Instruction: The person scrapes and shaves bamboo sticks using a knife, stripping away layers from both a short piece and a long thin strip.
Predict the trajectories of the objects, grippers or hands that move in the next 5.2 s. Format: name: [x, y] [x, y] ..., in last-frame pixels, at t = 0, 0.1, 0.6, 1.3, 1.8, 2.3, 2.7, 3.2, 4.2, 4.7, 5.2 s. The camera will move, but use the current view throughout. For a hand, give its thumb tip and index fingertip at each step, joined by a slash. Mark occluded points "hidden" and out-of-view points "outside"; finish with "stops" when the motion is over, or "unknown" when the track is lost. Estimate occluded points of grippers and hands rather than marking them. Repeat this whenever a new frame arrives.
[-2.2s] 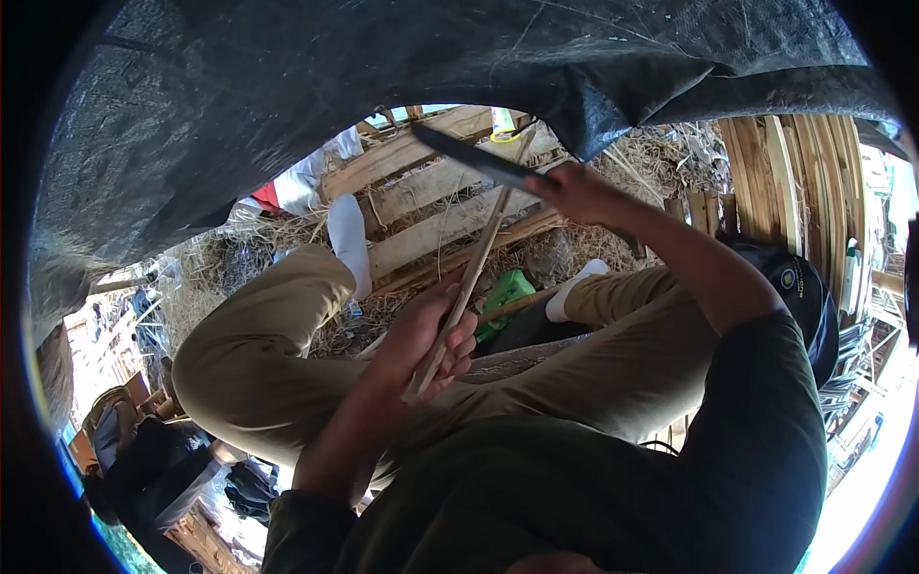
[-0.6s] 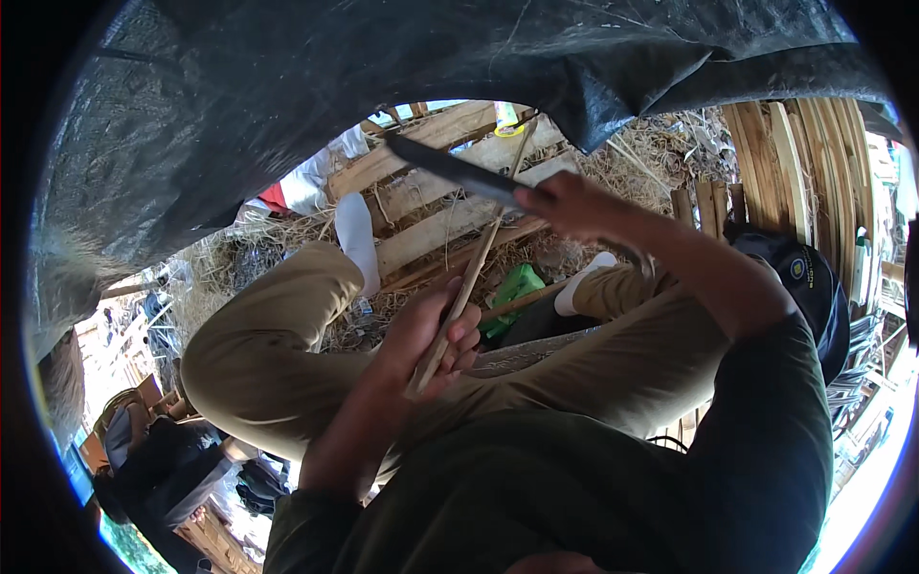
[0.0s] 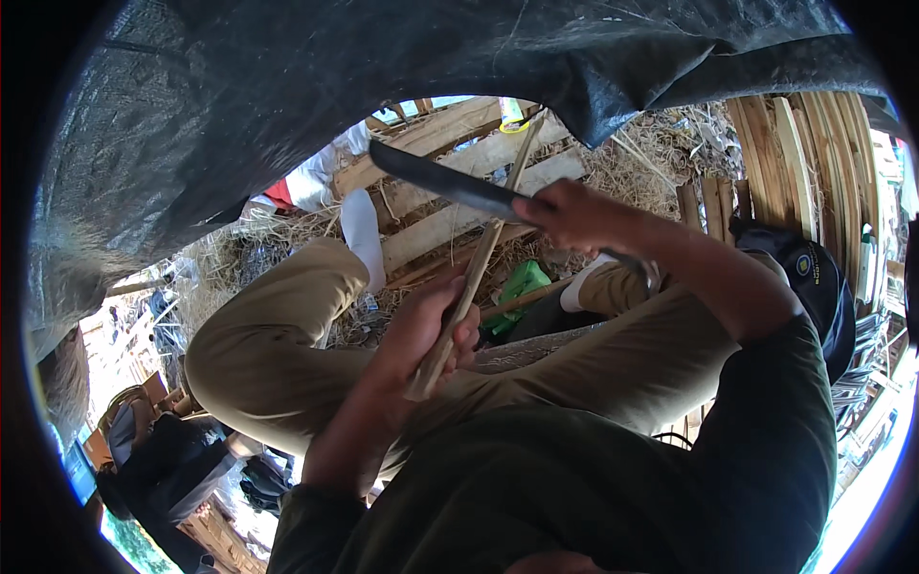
long knife with metal handle: [485, 198] [517, 169] [483, 211] [495, 203] [505, 206] [494, 212] [484, 227] [493, 224] [496, 227] [523, 230] [528, 252]
bamboo stick: [477, 265] [477, 258] [481, 264] [487, 258] [493, 249] [487, 259] [497, 260] [503, 260] [494, 247] [507, 242] [508, 239]
left hand: [458, 277]/[485, 276] [456, 271]/[486, 269] [468, 275]/[489, 274] [471, 273]/[494, 274] [475, 266]/[496, 268] [466, 269]/[492, 275] [483, 267]/[505, 265] [486, 265]/[511, 262] [510, 224]/[521, 239] [530, 220]/[547, 218] [542, 209]/[544, 218]
right hand: [519, 199]/[540, 224] [532, 185]/[549, 213] [518, 209]/[538, 232] [530, 207]/[544, 230] [532, 206]/[547, 231] [527, 216]/[546, 245] [507, 235]/[537, 267] [505, 241]/[538, 270] [508, 247]/[521, 279] [527, 256]/[535, 272] [526, 268]/[554, 306]

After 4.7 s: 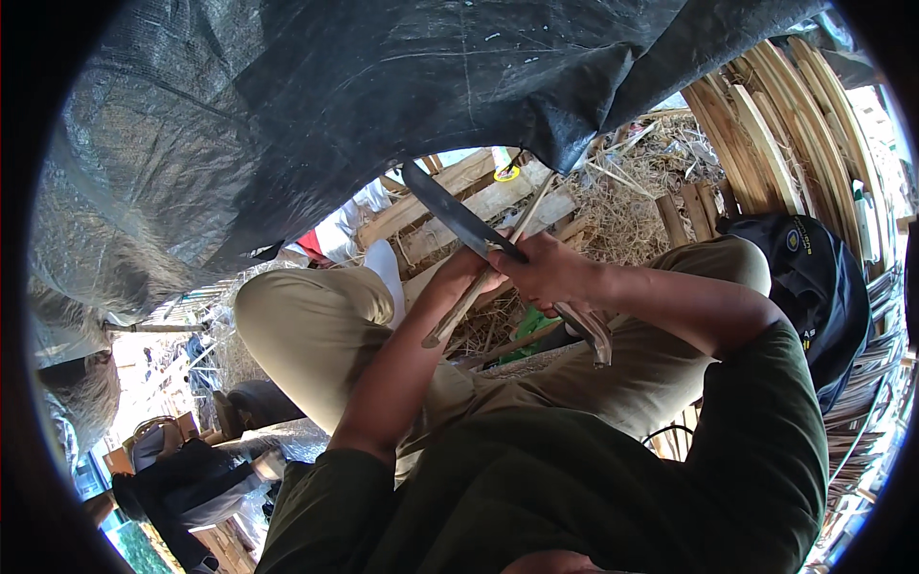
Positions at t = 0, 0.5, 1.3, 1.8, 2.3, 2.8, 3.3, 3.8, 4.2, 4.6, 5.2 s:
long knife with metal handle: [491, 243] [485, 252] [495, 236] [507, 213] [513, 210] [504, 216] [509, 204] [494, 215] [478, 232] [483, 228] [477, 224]
bamboo stick: [491, 263] [491, 259] [493, 231] [501, 224] [499, 260] [495, 250] [485, 228] [475, 224] [482, 219] [486, 220] [495, 219]
left hand: [507, 240]/[525, 239] [516, 230]/[521, 238] [518, 197]/[527, 211] [512, 204]/[517, 215] [458, 293]/[488, 301] [471, 277]/[492, 283] [469, 244]/[476, 253] [457, 250]/[463, 259] [466, 253]/[466, 267] [469, 250]/[474, 260] [473, 250]/[495, 252]
right hand: [493, 261]/[509, 279] [483, 263]/[517, 297] [493, 245]/[533, 288] [503, 225]/[526, 265] [503, 224]/[531, 244] [497, 224]/[521, 246] [522, 205]/[541, 225] [505, 220]/[524, 247] [497, 229]/[514, 258] [501, 247]/[523, 254] [493, 229]/[509, 255]

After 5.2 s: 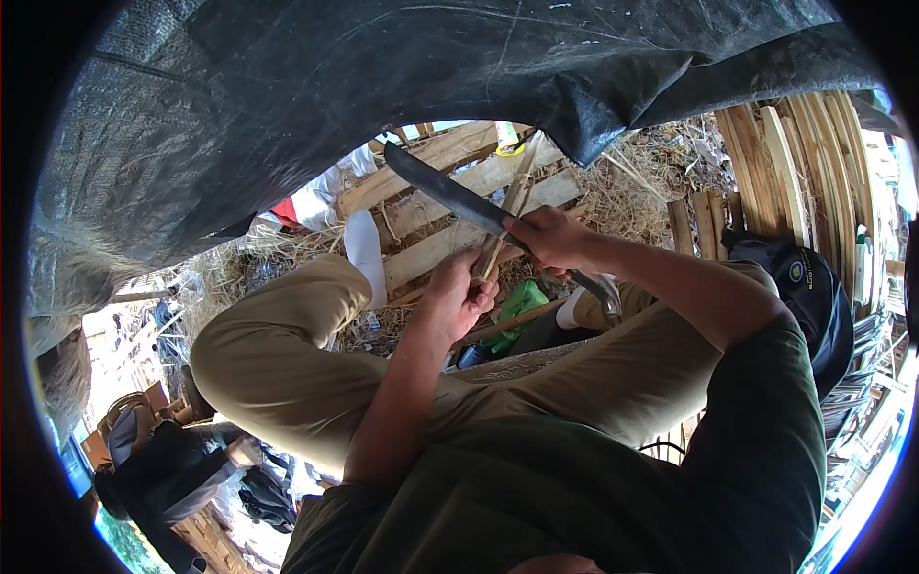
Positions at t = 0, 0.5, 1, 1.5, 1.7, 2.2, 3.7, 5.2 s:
long knife with metal handle: [485, 215] [491, 216] [478, 223] [494, 218] [481, 221] [500, 235] [494, 225] [486, 234]
left hand: [479, 246]/[502, 248] [478, 244]/[487, 258] [484, 254]/[484, 266] [487, 253]/[492, 263] [492, 253]/[495, 269] [490, 253]/[494, 274] [482, 243]/[489, 262] [484, 229]/[493, 240]
right hand: [504, 224]/[516, 252] [509, 223]/[532, 259] [496, 230]/[530, 262] [494, 248]/[519, 259] [498, 234]/[521, 262] [512, 231]/[535, 268] [507, 229]/[532, 269] [504, 237]/[520, 277]

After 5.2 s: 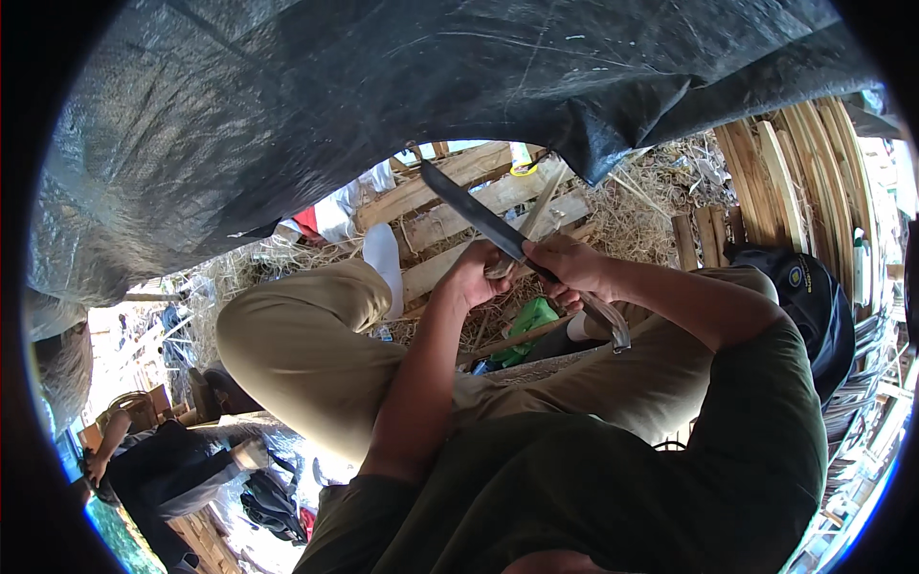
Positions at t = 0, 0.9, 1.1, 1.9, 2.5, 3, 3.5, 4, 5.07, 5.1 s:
long knife with metal handle: [510, 241] [563, 201] [613, 170] [559, 184] [515, 217] [494, 238] [499, 226] [486, 232] [509, 211] [526, 199]
bamboo stick: [528, 222] [571, 181] [566, 194] [557, 230] [509, 242] [502, 251] [488, 248] [502, 253] [506, 262] [503, 262]
left hand: [506, 239]/[514, 249] [584, 251]/[589, 250] [551, 218]/[555, 226] [558, 233]/[561, 242] [506, 255]/[511, 267] [490, 257]/[501, 281] [482, 247]/[495, 266] [488, 258]/[499, 283] [491, 274]/[500, 297] [490, 272]/[500, 295]
right hand: [527, 244]/[540, 282] [611, 218]/[624, 278] [613, 177]/[624, 226] [593, 207]/[585, 190] [546, 245]/[559, 250] [538, 248]/[553, 242] [545, 241]/[557, 236] [531, 243]/[556, 255] [537, 230]/[572, 245] [544, 214]/[578, 233]

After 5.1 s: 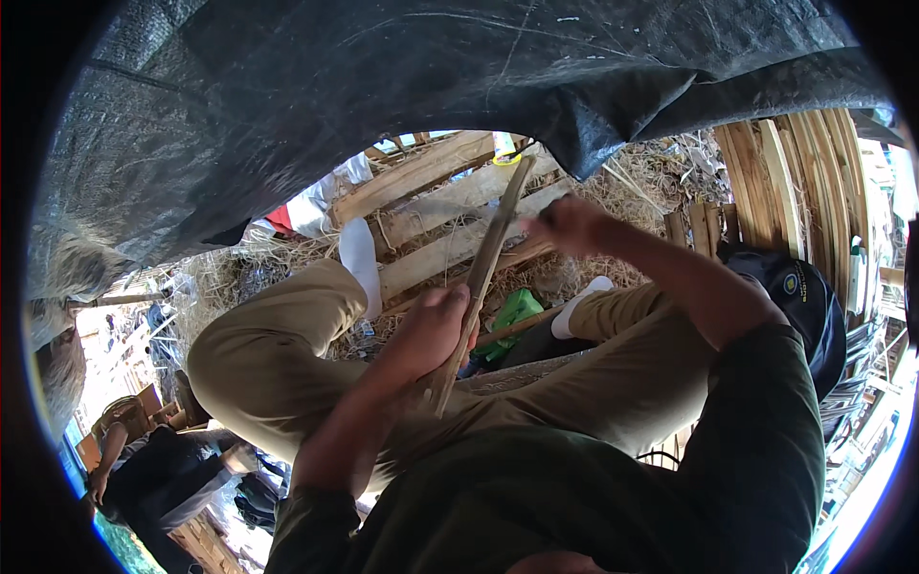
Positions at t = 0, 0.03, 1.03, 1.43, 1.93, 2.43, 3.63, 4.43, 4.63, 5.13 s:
long knife with metal handle: [485, 212] [505, 198] [467, 243] [473, 218] [504, 177] [469, 212] [458, 280] [455, 272] [466, 240] [441, 273]
bamboo stick: [481, 273] [478, 273] [471, 275] [465, 281] [460, 267] [458, 274] [465, 293] [469, 291] [467, 275] [466, 293]
left hand: [465, 287]/[475, 310] [464, 285]/[475, 308] [467, 298]/[473, 311] [458, 304]/[466, 314] [447, 292]/[453, 301] [450, 298]/[453, 309] [450, 307]/[457, 337] [451, 301]/[463, 327] [445, 292]/[462, 315] [450, 303]/[463, 328]
right hand: [515, 234]/[554, 247] [523, 216]/[561, 234] [519, 226]/[547, 238] [520, 215]/[544, 226] [527, 201]/[555, 220] [522, 210]/[540, 219] [508, 258]/[534, 264] [508, 265]/[534, 261] [506, 249]/[533, 248] [497, 267]/[527, 266]

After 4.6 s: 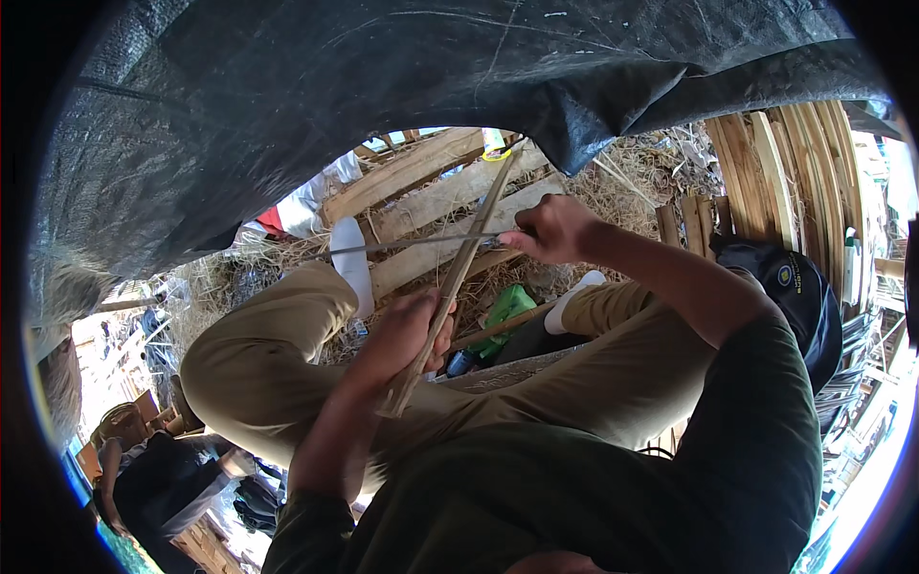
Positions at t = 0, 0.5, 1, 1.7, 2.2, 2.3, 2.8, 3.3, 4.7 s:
long knife with metal handle: [457, 237] [432, 271] [479, 224] [487, 219] [511, 230] [511, 231] [503, 203] [515, 198] [466, 258]
bamboo stick: [458, 273] [458, 291] [466, 282] [470, 263] [490, 268] [493, 270] [492, 265] [490, 273] [483, 279]
left hand: [436, 290]/[454, 313] [441, 302]/[456, 326] [448, 289]/[462, 315] [459, 279]/[471, 295] [485, 283]/[497, 295] [491, 287]/[502, 298] [484, 287]/[499, 294] [474, 293]/[495, 306] [467, 296]/[485, 314]
right hand: [497, 246]/[525, 243] [489, 263]/[519, 262] [520, 230]/[543, 219] [541, 247]/[551, 224] [552, 261]/[572, 246] [559, 261]/[577, 250] [543, 221]/[583, 246] [542, 218]/[575, 220] [517, 253]/[551, 243]

